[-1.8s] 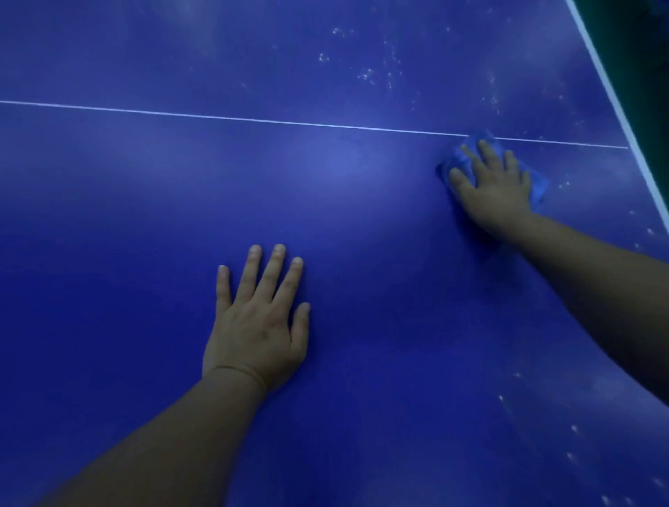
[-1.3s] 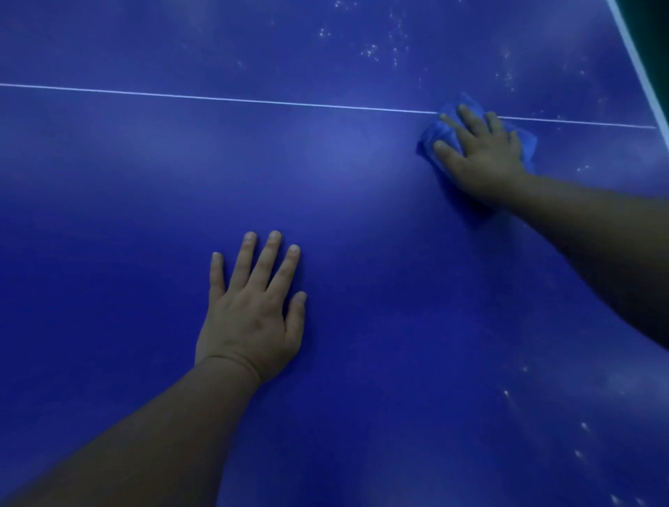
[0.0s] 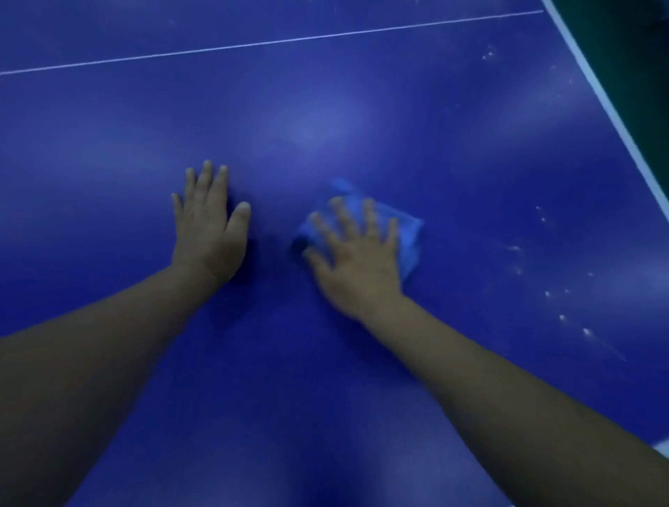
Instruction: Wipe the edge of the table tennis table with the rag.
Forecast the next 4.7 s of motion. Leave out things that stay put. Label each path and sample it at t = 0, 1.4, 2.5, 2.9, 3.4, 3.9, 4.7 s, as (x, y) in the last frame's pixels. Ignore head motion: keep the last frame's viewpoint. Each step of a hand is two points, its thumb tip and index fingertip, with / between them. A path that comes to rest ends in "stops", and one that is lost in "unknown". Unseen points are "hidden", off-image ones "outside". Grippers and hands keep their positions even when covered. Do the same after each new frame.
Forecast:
blue rag: (361, 232) (449, 438) (495, 426) (634, 406) outside outside (536, 382)
left hand: (242, 205)/(221, 172) (261, 372)/(260, 320) (437, 445)/(411, 382) (491, 435)/(465, 378) (510, 442)/(477, 386) (510, 432)/(480, 380) (516, 425)/(482, 372)
right hand: (311, 249)/(318, 213) (396, 454)/(412, 403) (446, 462)/(446, 406) (584, 399)/(601, 364) outside outside (517, 437)/(483, 390)

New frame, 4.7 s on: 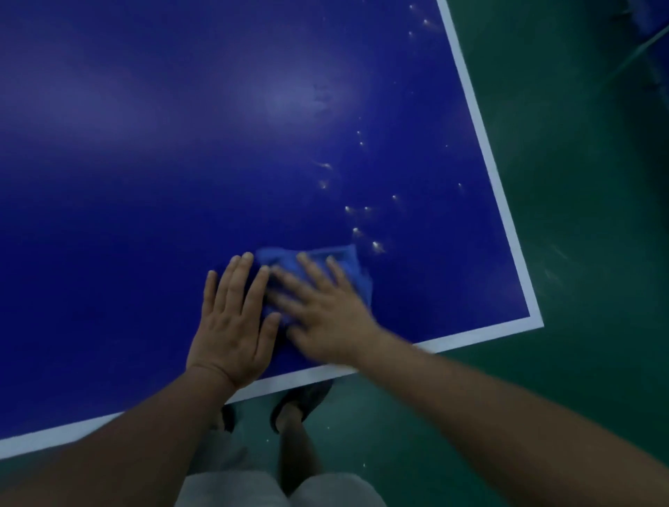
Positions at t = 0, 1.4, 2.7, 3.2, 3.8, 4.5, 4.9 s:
blue rag: (317, 282) (546, 239) (279, 309) (261, 233) (313, 198) (352, 233) (398, 279)
left hand: (274, 308)/(262, 265) (279, 313)/(270, 274) (225, 263)/(210, 228) (220, 255)/(199, 219) (235, 267)/(221, 230) (238, 266)/(218, 226) (342, 297)/(327, 258)
right hand: (284, 323)/(268, 285) (558, 230)/(558, 239) (241, 348)/(232, 310) (222, 263)/(214, 225) (274, 201)/(290, 175) (319, 250)/(326, 222) (365, 301)/(367, 266)

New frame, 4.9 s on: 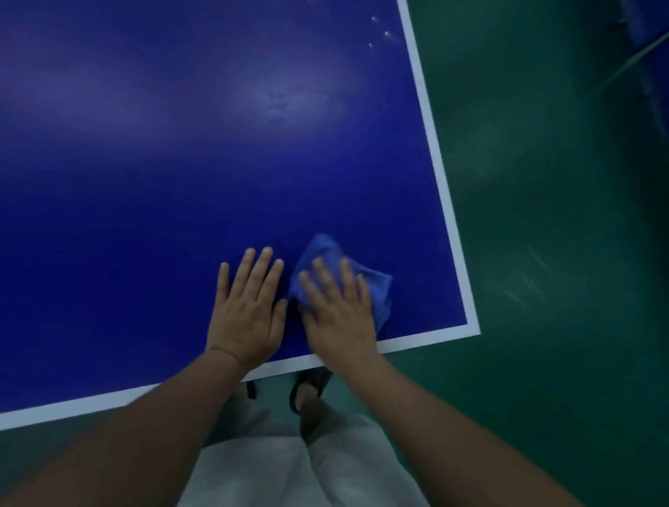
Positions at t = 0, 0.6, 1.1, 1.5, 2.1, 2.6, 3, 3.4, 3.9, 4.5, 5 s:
blue rag: (340, 284) (339, 311) (362, 310) (438, 239) (413, 205) (395, 178) (242, 115) (408, 118) (412, 96) (395, 93) (398, 127)
left hand: (281, 300)/(272, 262) (282, 299)/(273, 263) (282, 300)/(274, 264) (284, 298)/(275, 262) (225, 226)/(218, 199) (225, 172)/(217, 151) (221, 161)/(205, 134) (230, 174)/(225, 152) (235, 184)/(216, 160) (319, 277)/(284, 258) (318, 278)/(286, 260)
right hand: (306, 304)/(311, 270) (316, 347)/(303, 315) (333, 327)/(337, 303) (404, 235)/(420, 212) (381, 197)/(403, 177) (361, 185)/(377, 170) (211, 133)/(206, 113) (371, 105)/(390, 95) (396, 107)/(405, 87) (369, 108)/(368, 81) (381, 150)/(365, 127)

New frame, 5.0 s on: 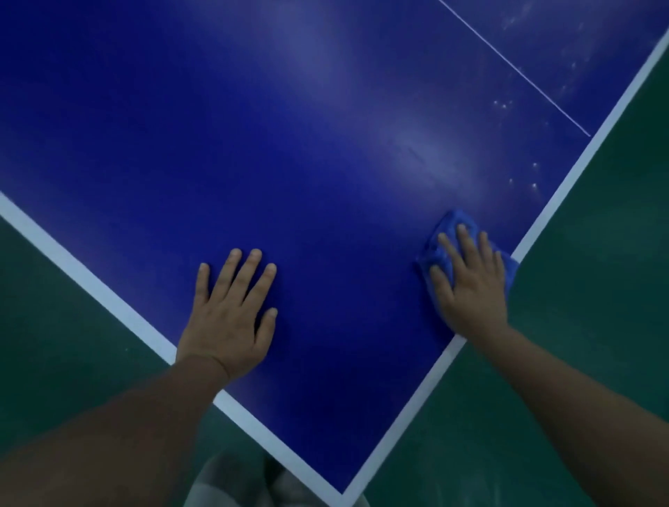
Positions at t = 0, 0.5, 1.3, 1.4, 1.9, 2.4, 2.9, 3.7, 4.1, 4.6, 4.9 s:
blue rag: (466, 263) (413, 232) (249, 150) (235, 236) (92, 158) (105, 152) (321, 372) (337, 350) (424, 335) (466, 297) (407, 325)
left hand: (270, 309)/(265, 267) (271, 310)/(267, 267) (232, 300)/(199, 261) (205, 320)/(145, 310) (210, 333)/(152, 336) (209, 332)/(148, 338) (216, 394)/(181, 370) (290, 442)/(254, 393) (341, 433)/(312, 383) (351, 414)/(320, 370) (347, 406)/(318, 369)
right hand: (432, 266)/(440, 236) (377, 239)/(381, 208) (217, 184)/(206, 154) (228, 285)/(200, 261) (64, 207)/(34, 178) (77, 192)/(51, 162) (340, 412)/(300, 412) (305, 380)/(293, 333) (402, 351)/(390, 311) (436, 309)/(435, 270) (374, 351)/(368, 311)

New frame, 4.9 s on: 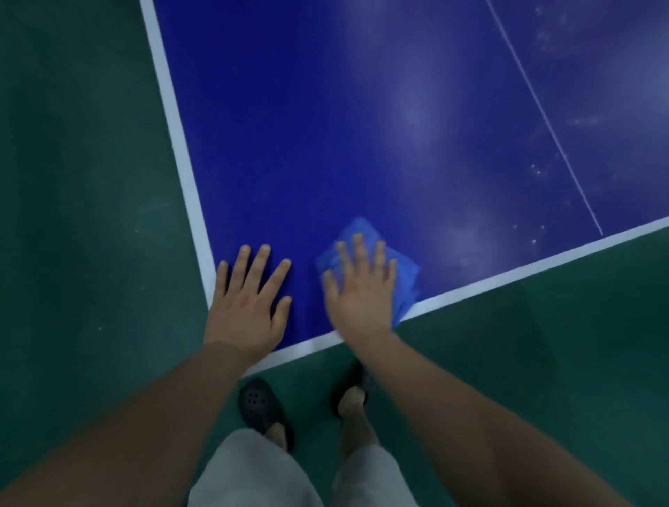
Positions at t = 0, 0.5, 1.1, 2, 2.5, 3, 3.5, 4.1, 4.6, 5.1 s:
blue rag: (368, 272) (524, 231) (547, 236) (548, 144) (518, 192) (542, 219) (519, 225) (520, 186) (517, 167) (453, 23)
left hand: (284, 295)/(280, 261) (425, 240)/(418, 208) (444, 202)/(423, 182) (438, 194)/(412, 176) (442, 194)/(414, 174) (446, 193)/(424, 175) (445, 201)/(428, 176) (459, 191)/(439, 166) (486, 144)/(462, 121) (471, 163)/(464, 136)
right hand: (330, 273)/(344, 247) (497, 219)/(508, 203) (514, 228)/(521, 213) (528, 127)/(538, 119) (493, 205)/(485, 186) (512, 222)/(517, 205) (489, 231)/(490, 211) (495, 186)/(493, 170) (490, 175)/(480, 157) (434, 15)/(432, 6)

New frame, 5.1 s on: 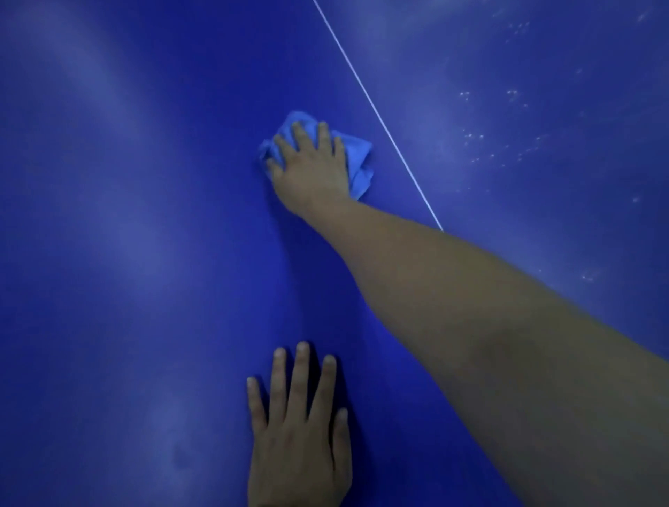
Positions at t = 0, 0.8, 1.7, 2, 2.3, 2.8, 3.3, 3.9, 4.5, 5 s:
blue rag: (317, 157) (490, 370) outside outside outside (602, 457) (621, 496) (641, 491) (571, 468) (533, 371)
left hand: (335, 411)/(324, 356) (340, 408)/(321, 355) (348, 408)/(329, 355) (345, 409)/(328, 356) (349, 409)/(331, 356) (372, 446)/(348, 389) (522, 494)/(469, 432) (519, 489)/(472, 429) (508, 470)/(460, 408) (458, 352)/(418, 311)
right hand: (273, 162)/(281, 142) (438, 340)/(474, 312) (467, 499)/(493, 451) (488, 497)/(527, 459) outside/(588, 459) (549, 477)/(537, 418) outside/(551, 492) outside/(578, 503) outside/(503, 492) (498, 425)/(468, 371)

